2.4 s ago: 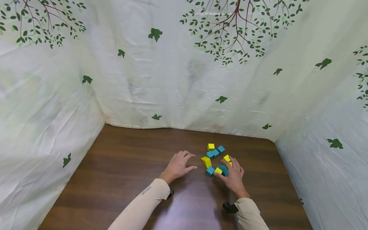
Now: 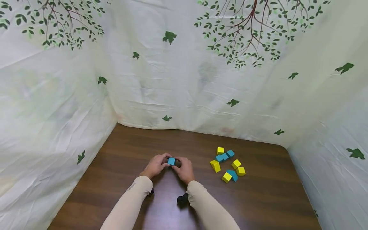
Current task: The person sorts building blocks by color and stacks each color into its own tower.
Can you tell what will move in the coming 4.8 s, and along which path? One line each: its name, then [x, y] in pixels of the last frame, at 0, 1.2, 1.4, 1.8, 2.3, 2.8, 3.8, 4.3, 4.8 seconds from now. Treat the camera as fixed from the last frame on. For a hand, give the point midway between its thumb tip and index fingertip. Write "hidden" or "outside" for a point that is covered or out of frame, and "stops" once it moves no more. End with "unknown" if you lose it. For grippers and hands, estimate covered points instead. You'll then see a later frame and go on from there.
blue cube: [219, 158] [219, 158] [219, 158] [219, 158] [219, 157] [219, 158] [201, 158] [184, 163] [177, 163]
right hand: [168, 162] [176, 164] [194, 161] [213, 157] [214, 157] [214, 158] [196, 158] [180, 163] [173, 163]

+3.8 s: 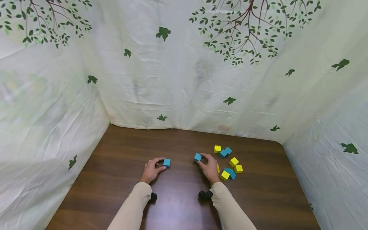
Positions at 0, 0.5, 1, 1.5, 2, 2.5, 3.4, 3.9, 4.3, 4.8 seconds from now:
blue cube: [198, 157] [181, 163] [174, 163] stops
right hand: [194, 157] [177, 163] [170, 164] [169, 163] [170, 163] [181, 164] [219, 154] stops

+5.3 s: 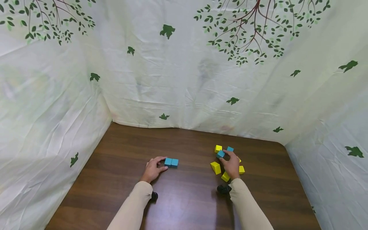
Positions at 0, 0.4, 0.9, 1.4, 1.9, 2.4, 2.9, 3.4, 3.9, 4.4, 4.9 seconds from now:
blue cube: [221, 154] [207, 154] [187, 155] [176, 157] [171, 158] [169, 158] stops
right hand: [216, 154] [202, 153] [182, 155] [172, 157] [167, 157] [164, 159] [164, 159] [167, 158] [201, 151] [223, 148] [225, 150]

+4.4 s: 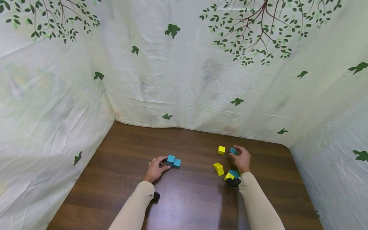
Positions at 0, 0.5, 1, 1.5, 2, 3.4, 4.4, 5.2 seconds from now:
blue cube: [233, 151] [233, 151] [232, 152] [232, 151] [226, 149] [190, 157] [178, 160] [178, 160]
right hand: [226, 149] [228, 151] [227, 153] [227, 150] [220, 149] [185, 157] [174, 160] [175, 160]

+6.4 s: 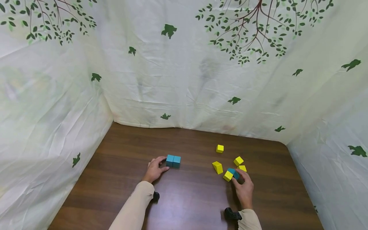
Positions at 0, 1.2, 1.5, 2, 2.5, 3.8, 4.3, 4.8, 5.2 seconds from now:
blue triangular block: [233, 172] [234, 173] [234, 172] [233, 171] [227, 166] [184, 159] [178, 157] [173, 157] [173, 157]
right hand: [229, 173] [231, 174] [231, 174] [231, 173] [225, 168] [182, 160] [176, 158] [171, 158] unknown

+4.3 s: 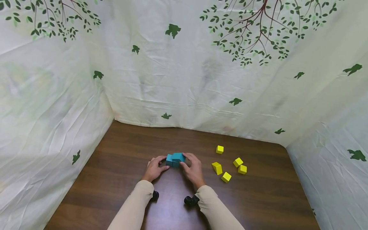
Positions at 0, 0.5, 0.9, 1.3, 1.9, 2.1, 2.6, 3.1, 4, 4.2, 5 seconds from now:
yellow cube: [226, 177] [226, 177] [226, 177] [226, 177] [226, 177] [226, 177] [226, 177] [227, 176] [228, 175] [228, 176] [213, 166]
left hand: [163, 161] [163, 162] [163, 162] [164, 161] [155, 156] [159, 152] [199, 151] [218, 168] [222, 175] [220, 176] [206, 165]

